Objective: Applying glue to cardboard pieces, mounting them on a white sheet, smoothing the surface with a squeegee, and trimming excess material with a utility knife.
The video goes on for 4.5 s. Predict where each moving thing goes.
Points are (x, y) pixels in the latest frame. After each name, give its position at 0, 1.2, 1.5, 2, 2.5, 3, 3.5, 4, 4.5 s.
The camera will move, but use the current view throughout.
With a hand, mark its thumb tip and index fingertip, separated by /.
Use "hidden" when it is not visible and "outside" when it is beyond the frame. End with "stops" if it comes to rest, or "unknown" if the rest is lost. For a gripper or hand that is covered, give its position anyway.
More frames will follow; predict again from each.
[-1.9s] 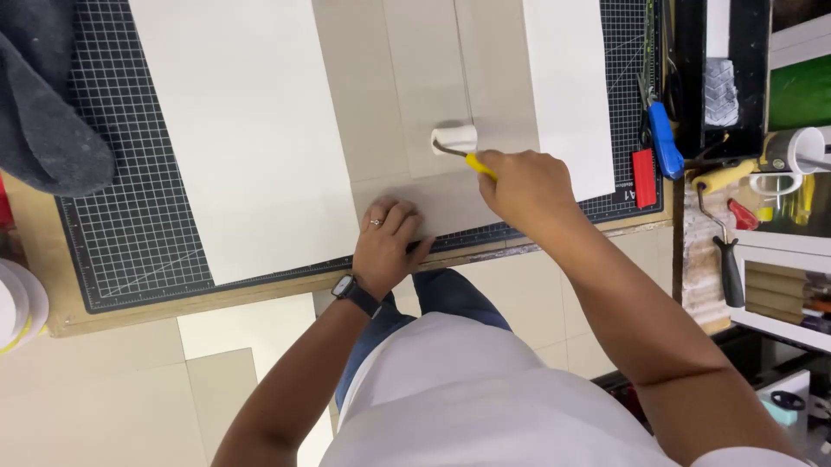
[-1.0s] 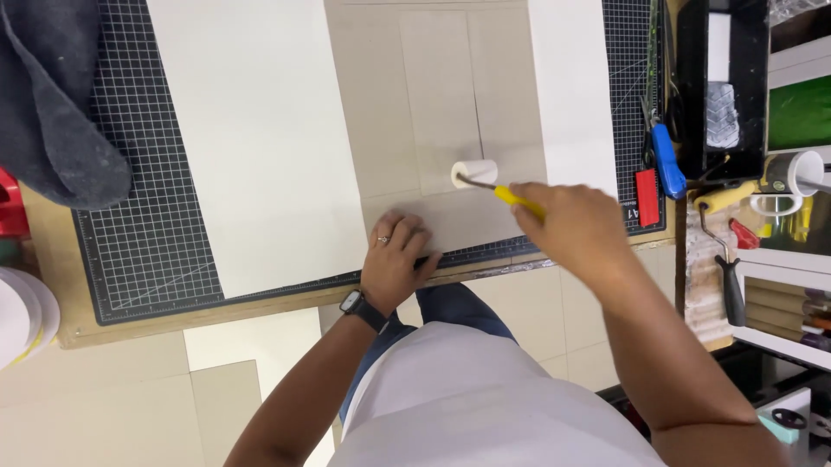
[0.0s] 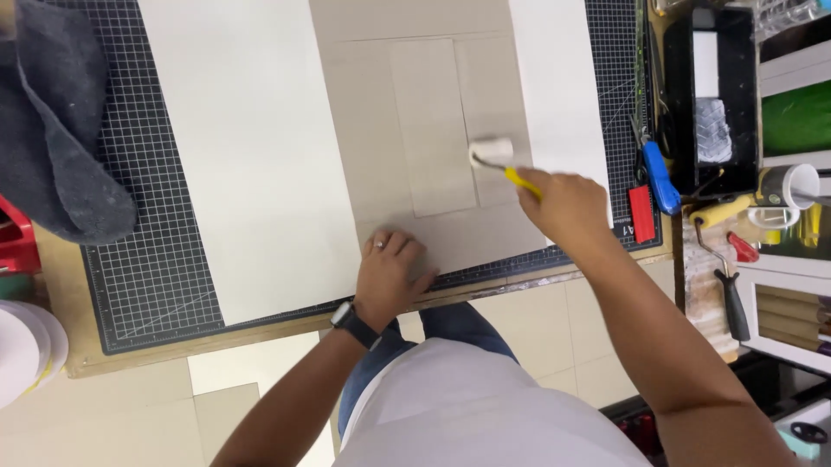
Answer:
small paint roller with yellow handle: (512, 174) (501, 104) (501, 114) (520, 207) (512, 150) (530, 145) (530, 100) (529, 65) (527, 104)
left hand: (432, 273)/(421, 251) (406, 61)/(386, 25) (421, 192)/(407, 155) (445, 262)/(412, 204) (432, 225)/(404, 184) (447, 236)/(407, 189) stops
right hand: (525, 192)/(521, 174) (514, 115)/(510, 112) (519, 129)/(510, 127) (535, 223)/(527, 214) (523, 166)/(519, 153) (541, 156)/(538, 154) (542, 112)/(537, 104) (543, 77)/(539, 76) (541, 115)/(537, 113)

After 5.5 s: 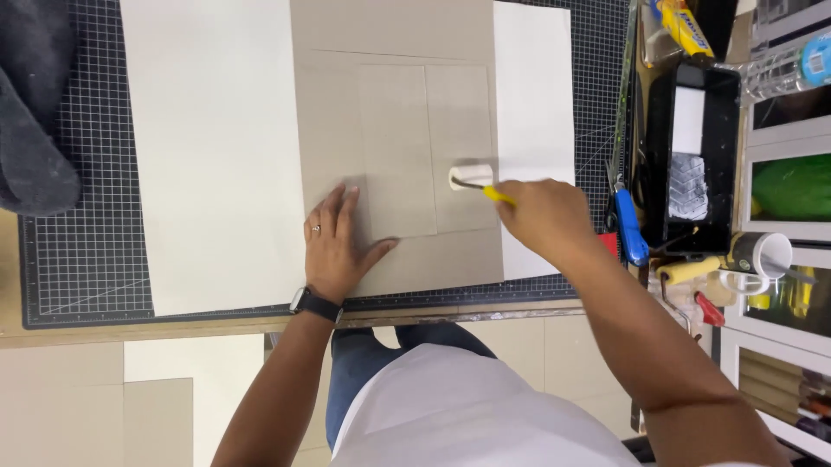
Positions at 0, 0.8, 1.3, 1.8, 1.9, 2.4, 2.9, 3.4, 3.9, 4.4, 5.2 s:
small paint roller with yellow handle: (490, 192) (462, 112) (472, 222) (469, 249) (470, 239) (475, 191) (489, 189) (502, 230) (515, 243) (488, 219) (512, 221)
right hand: (508, 205)/(499, 194) (478, 125)/(476, 125) (484, 240)/(481, 226) (482, 267)/(475, 254) (481, 256)/(478, 243) (487, 206)/(483, 197) (499, 203)/(495, 193) (518, 247)/(511, 234) (536, 260)/(527, 245) (518, 226)/(497, 218) (544, 227)/(524, 218)

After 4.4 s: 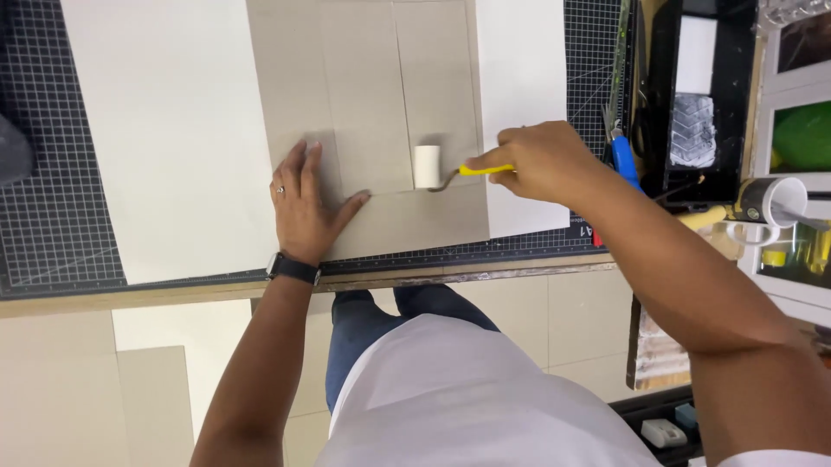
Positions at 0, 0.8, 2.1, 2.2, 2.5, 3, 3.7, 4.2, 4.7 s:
small paint roller with yellow handle: (465, 170) (491, 171) (528, 167) (533, 162) (516, 175) (462, 40) (424, 39) (401, 183) (385, 206)
left hand: (367, 195)/(316, 145) (366, 193)/(315, 147) (366, 194)/(316, 147) (365, 194)/(315, 148) (363, 192)/(316, 145) (362, 194)/(319, 144) (355, 195)/(319, 149) (355, 201)/(321, 145) (353, 206)/(317, 146)
right hand: (497, 175)/(475, 168) (526, 176)/(504, 168) (561, 171)/(538, 161) (565, 167)/(543, 152) (537, 203)/(518, 177) (464, 63)/(465, 39) (430, 59)/(428, 37) (405, 209)/(408, 188) (392, 237)/(393, 209)

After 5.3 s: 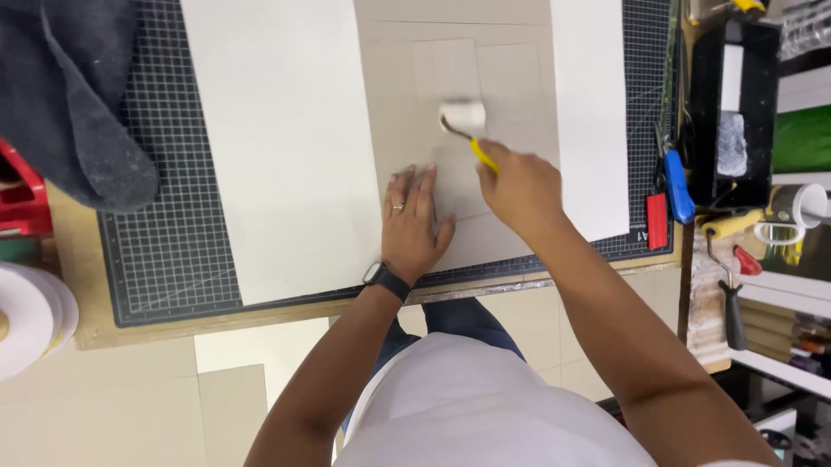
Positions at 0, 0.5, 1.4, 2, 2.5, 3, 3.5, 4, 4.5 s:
small paint roller with yellow handle: (475, 145) (472, 151) (468, 178) (464, 200) (473, 243) (498, 257) (762, 168) (737, 170) (737, 170)
narrow gray cardboard strip: (513, 122) (513, 122) (513, 122) (513, 122) (513, 122) (513, 122) (513, 122) (522, 127) (544, 151)
narrow gray cardboard strip: (452, 130) (449, 126) (445, 131) (446, 126) (442, 128) (431, 120) stops
left hand: (449, 214)/(432, 169) (447, 214)/(430, 170) (443, 222)/(426, 171) (447, 238)/(409, 170) (418, 246)/(404, 170) (399, 229)/(401, 167) (479, 128)/(472, 83) (509, 55)/(501, 10) (567, 149)/(525, 117)
right hand: (485, 168)/(481, 145) (480, 170)/(475, 147) (483, 197)/(477, 179) (476, 230)/(471, 203) (488, 271)/(482, 247) (521, 285)/(510, 260) (764, 180)/(777, 166) (677, 202)/(684, 188) (559, 184)/(565, 173)

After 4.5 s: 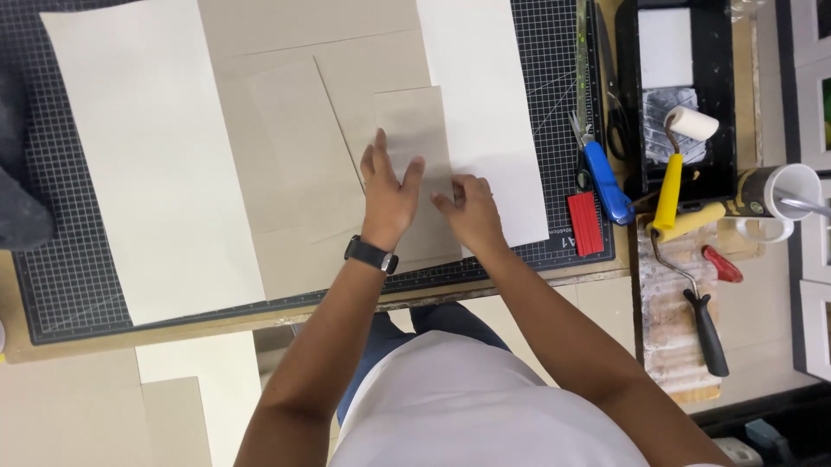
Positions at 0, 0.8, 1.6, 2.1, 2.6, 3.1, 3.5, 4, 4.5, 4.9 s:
narrow gray cardboard strip: (421, 162) (485, 177) (476, 100) (473, 100) (472, 101) (471, 100) stops
left hand: (418, 161)/(377, 131) (428, 126)/(415, 130) (413, 66)/(419, 36) (414, 58)/(424, 36) (413, 60)/(427, 38) (415, 62)/(426, 38) (416, 61)/(425, 36) (432, 69)/(425, 38) (441, 93)/(427, 30) (454, 115)/(437, 52)
right hand: (435, 195)/(454, 183) (501, 207)/(477, 164) (439, 121)/(478, 78) (435, 118)/(474, 78) (435, 119)/(473, 77) (434, 119)/(473, 76) (433, 120)/(474, 77) (434, 123)/(473, 79) (437, 128)/(472, 84) (452, 126)/(482, 82)

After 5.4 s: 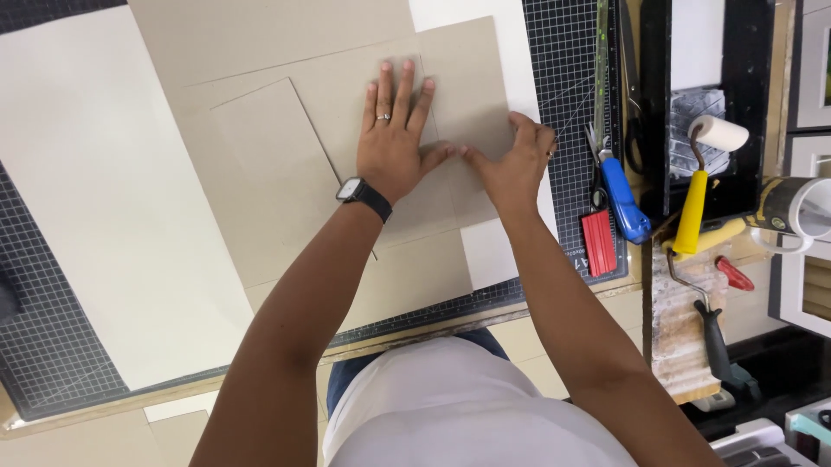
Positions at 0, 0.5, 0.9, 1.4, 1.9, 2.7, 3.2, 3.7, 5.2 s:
narrow gray cardboard strip: (473, 122) (473, 122) (473, 122) (473, 122) (473, 122) (473, 122) (473, 122) (473, 122) (440, 252)
narrow gray cardboard strip: (286, 179) (286, 179) (286, 179) (286, 179) (286, 179) (286, 179) (286, 179) (286, 179) (270, 186)
left hand: (461, 148)/(432, 79) (455, 152)/(438, 88) (453, 114)/(431, 52) (457, 178)/(445, 118) (459, 220)/(445, 135) (467, 210)/(454, 138) (461, 123)/(434, 56) (479, 226)/(483, 180) (415, 426)/(425, 381)
right hand: (460, 150)/(514, 117) (455, 162)/(509, 119) (456, 169)/(510, 120) (466, 168)/(509, 115) (470, 182)/(513, 144) (488, 63)/(484, 27) (486, 60)/(483, 27) (482, 67)/(483, 32) (475, 167)/(507, 123)

